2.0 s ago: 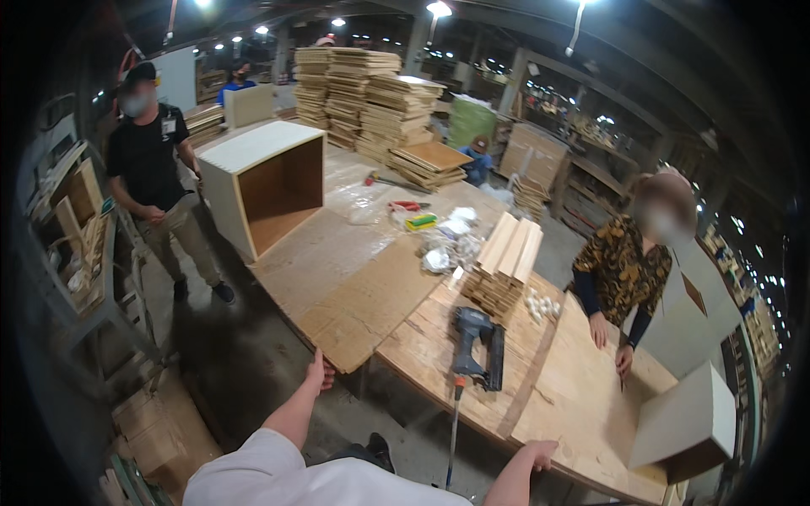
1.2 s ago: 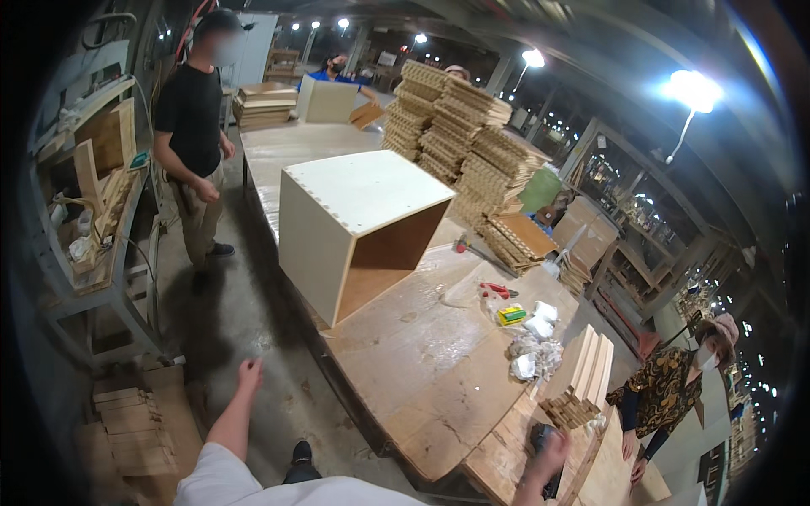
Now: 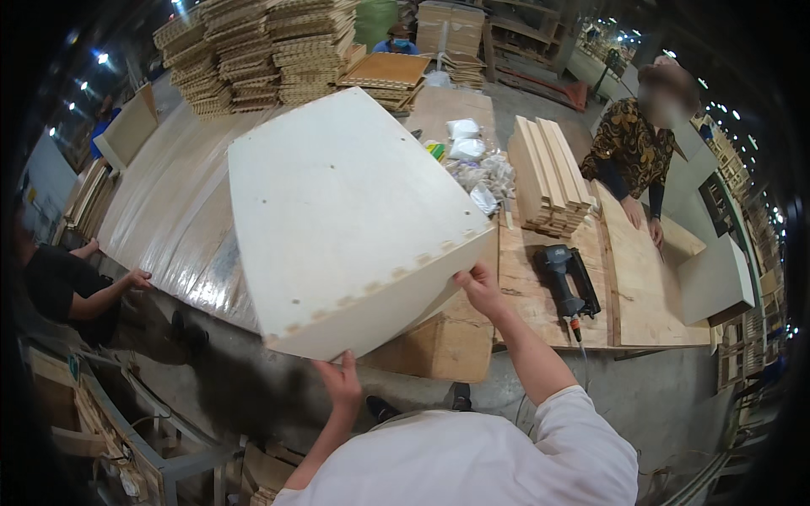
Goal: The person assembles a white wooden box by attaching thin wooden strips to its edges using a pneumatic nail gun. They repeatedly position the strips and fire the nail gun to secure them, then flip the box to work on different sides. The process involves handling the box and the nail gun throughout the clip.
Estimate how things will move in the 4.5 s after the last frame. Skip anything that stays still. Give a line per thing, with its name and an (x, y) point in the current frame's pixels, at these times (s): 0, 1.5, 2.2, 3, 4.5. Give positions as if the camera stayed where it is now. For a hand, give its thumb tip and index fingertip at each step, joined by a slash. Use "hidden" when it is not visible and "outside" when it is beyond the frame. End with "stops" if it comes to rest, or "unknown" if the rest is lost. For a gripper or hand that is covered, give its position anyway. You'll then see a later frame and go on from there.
white wooden box with dovetail joints: (354, 228) (394, 233) (402, 230) (399, 233) (390, 235)
dark gray pneumatic nail gun: (566, 281) (606, 299) (647, 255) (653, 252) (623, 375)
left hand: (350, 353)/(319, 339) (398, 372)/(383, 356) (399, 369)/(389, 357) (398, 371)/(389, 355) (397, 374)/(382, 372)
right hand: (452, 275)/(445, 266) (602, 299)/(603, 286) (639, 202)/(622, 198) (630, 191)/(616, 196) (597, 269)/(568, 257)

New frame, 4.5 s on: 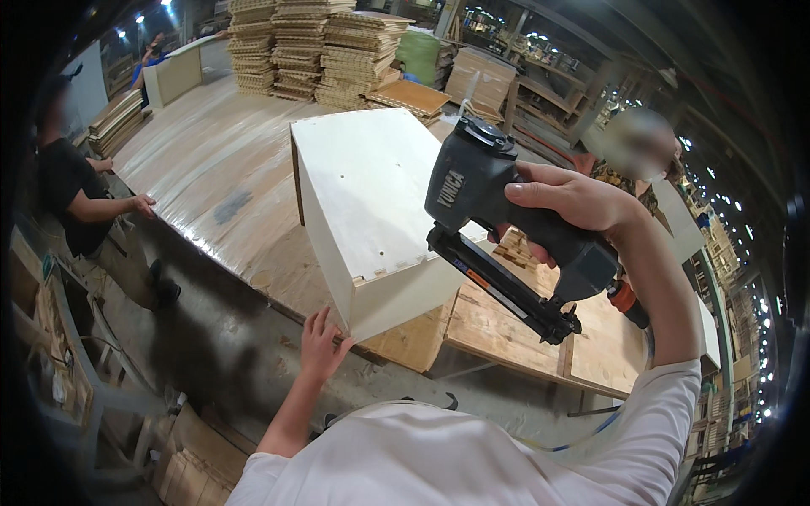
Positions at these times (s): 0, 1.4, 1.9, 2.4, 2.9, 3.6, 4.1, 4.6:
dark gray pneumatic nail gun: (516, 225) (533, 310) (531, 324) (524, 325) (502, 312) (498, 284) stops
left hand: (351, 338)/(337, 332) (310, 308)/(308, 294) (298, 278)/(297, 270) (287, 162)/(290, 160) (293, 169)/(292, 158) (329, 285)/(307, 243) (324, 295)/(300, 268) (243, 213)/(252, 213)
right hand: (508, 187)/(497, 197) (516, 311)/(522, 291) (534, 312)/(533, 316) (520, 318)/(526, 314) (495, 313)/(514, 289) (433, 232)/(416, 225) (418, 246)/(398, 248) (481, 210)/(474, 199)

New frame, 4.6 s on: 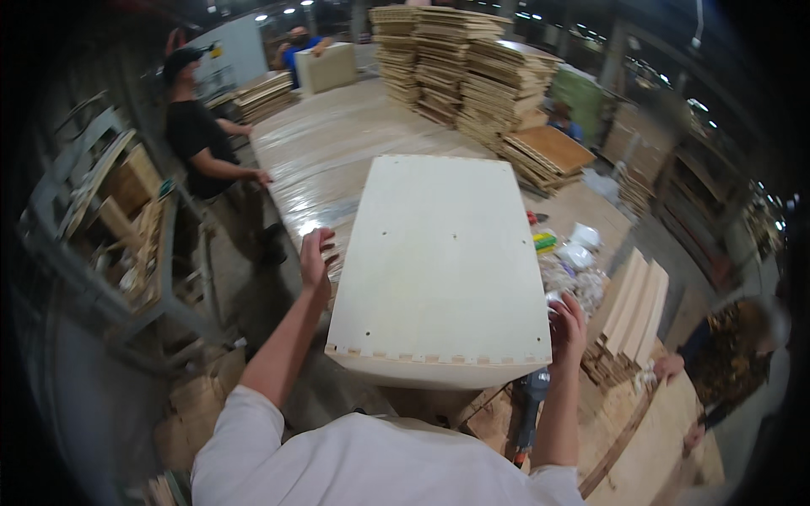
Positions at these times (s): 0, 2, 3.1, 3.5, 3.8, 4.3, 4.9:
white wooden box with dovetail joints: (440, 272) (453, 237) (463, 287) (454, 292) (453, 293) (453, 294) (444, 289)
dark gray pneumatic nail gun: (530, 405) (545, 401) (646, 413) (606, 418) (588, 417) (585, 419) (484, 430)
left hand: (313, 230)/(326, 231) (350, 228)/(357, 223) (412, 388)/(410, 373) (395, 378)/(392, 362) (399, 381)/(397, 364) stops
right hand: (563, 310)/(563, 294) (521, 409)/(554, 394) (645, 408)/(655, 386) (645, 381)/(646, 370) (630, 373)/(631, 368) (624, 378)/(628, 369) (544, 399)/(560, 384)

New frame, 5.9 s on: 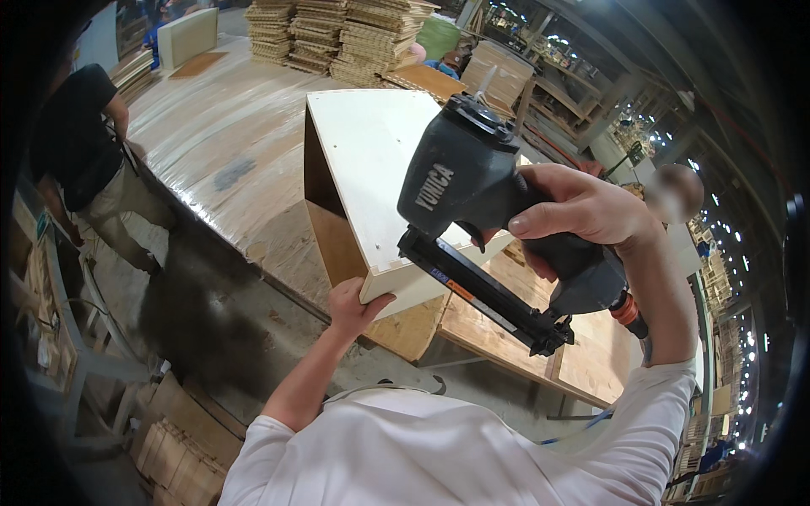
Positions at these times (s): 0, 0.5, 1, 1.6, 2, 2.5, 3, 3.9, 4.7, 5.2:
white wooden box with dovetail joints: (386, 202) (398, 200) (400, 208) (321, 149) (306, 142) (366, 160) (383, 210) (377, 209) (369, 210) (348, 209)
dark gray pneumatic nail gun: (500, 221) (540, 240) (552, 338) (517, 339) (520, 339) (521, 342) (589, 276) (566, 227) (527, 225) (452, 236)
left hand: (395, 296)/(377, 289) (384, 303)/(378, 292) (361, 297)/(353, 277) (261, 104)/(279, 109) (334, 249)/(328, 234) (367, 215)/(359, 197) (313, 182)/(331, 185) (310, 170)/(335, 176) (313, 168)/(339, 174) (319, 166)/(347, 167)
right hand: (513, 227)/(500, 224) (551, 249)/(539, 238) (546, 326)/(548, 324) (517, 331)/(520, 330) (517, 331)/(521, 327) (519, 334)/(522, 327) (595, 264)/(589, 256) (568, 219)/(562, 213) (533, 226)/(528, 225) (454, 253)/(455, 245)

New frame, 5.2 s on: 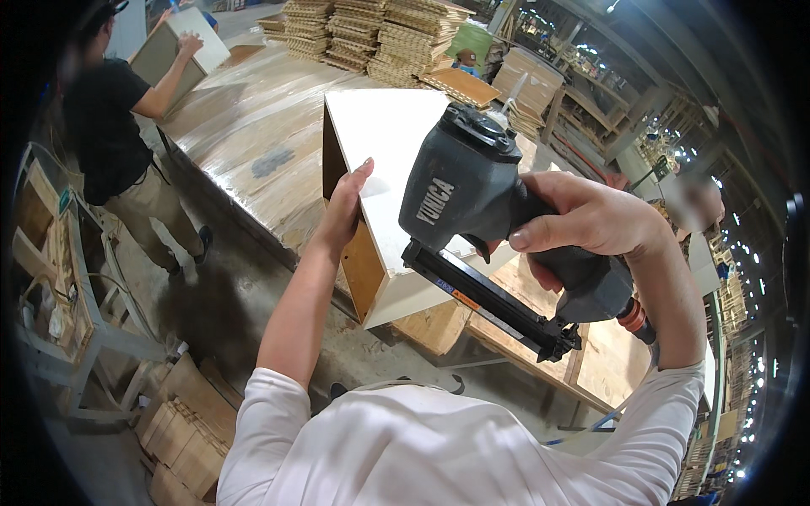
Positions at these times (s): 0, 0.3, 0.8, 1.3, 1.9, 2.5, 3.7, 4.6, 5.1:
white wooden box with dovetail joints: (392, 202) (391, 203) (401, 201) (370, 170) (455, 186) (370, 209) (428, 193) (419, 190) (418, 192)
dark gray pneumatic nail gun: (506, 228) (513, 232) (582, 307) (543, 331) (545, 333) (552, 327) (600, 222) (574, 217) (550, 211)
left hand: (370, 158)/(394, 162) (370, 160)/(392, 165) (329, 210)/(346, 207) (394, 157)/(392, 143) (459, 287)/(474, 283) (241, 210)/(255, 200) (378, 280)/(364, 274) stops
right hand: (510, 242)/(507, 237) (521, 249)/(516, 241) (594, 300)/(594, 290) (545, 322)/(548, 320) (542, 323)/(548, 318) (555, 318)/(559, 313) (605, 206)/(599, 204) (579, 209)/(569, 206) (555, 207)/(546, 205)

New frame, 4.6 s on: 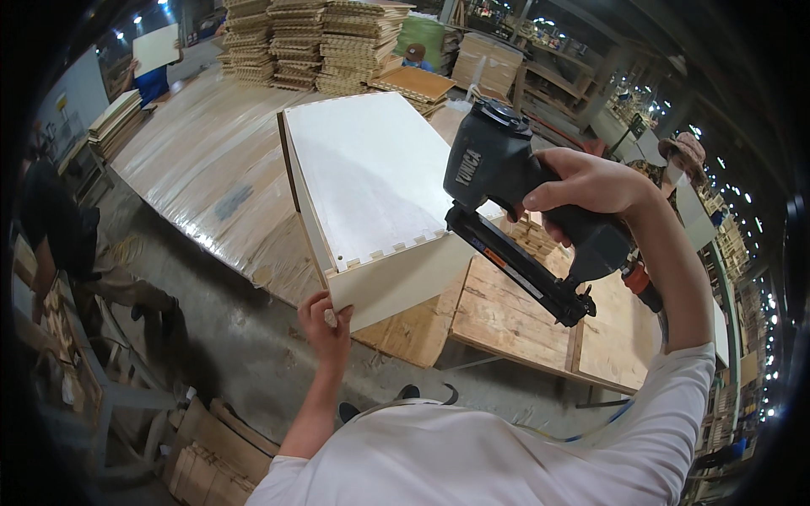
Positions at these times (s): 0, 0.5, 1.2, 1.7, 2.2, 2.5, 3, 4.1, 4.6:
white wooden box with dovetail joints: (373, 205) (374, 207) (378, 202) (380, 202) (374, 211) (382, 215) (352, 222) (373, 225) (385, 233)
dark gray pneumatic nail gun: (532, 209) (492, 213) (500, 212) (562, 294) (523, 310) stops
small plastic bag of white glue: (469, 208) (469, 208) (469, 208) (469, 208) (469, 208) (469, 208) (469, 208) (466, 207) (520, 207)
left hand: (349, 305)/(333, 304) (350, 305)/(333, 305) (350, 307)/(335, 306) (292, 288)/(296, 295) (277, 185)/(280, 188) (289, 176)/(296, 177) (227, 188)/(223, 205) (252, 221)/(242, 236) (267, 263)/(268, 256)
right hand: (529, 202)/(521, 199) (493, 209)/(488, 206) (519, 214)/(502, 198) (559, 286)/(561, 283) (501, 305)/(513, 294) (460, 279)/(452, 271) (461, 222)/(439, 225) (466, 211)/(468, 213) (536, 208)/(522, 200)

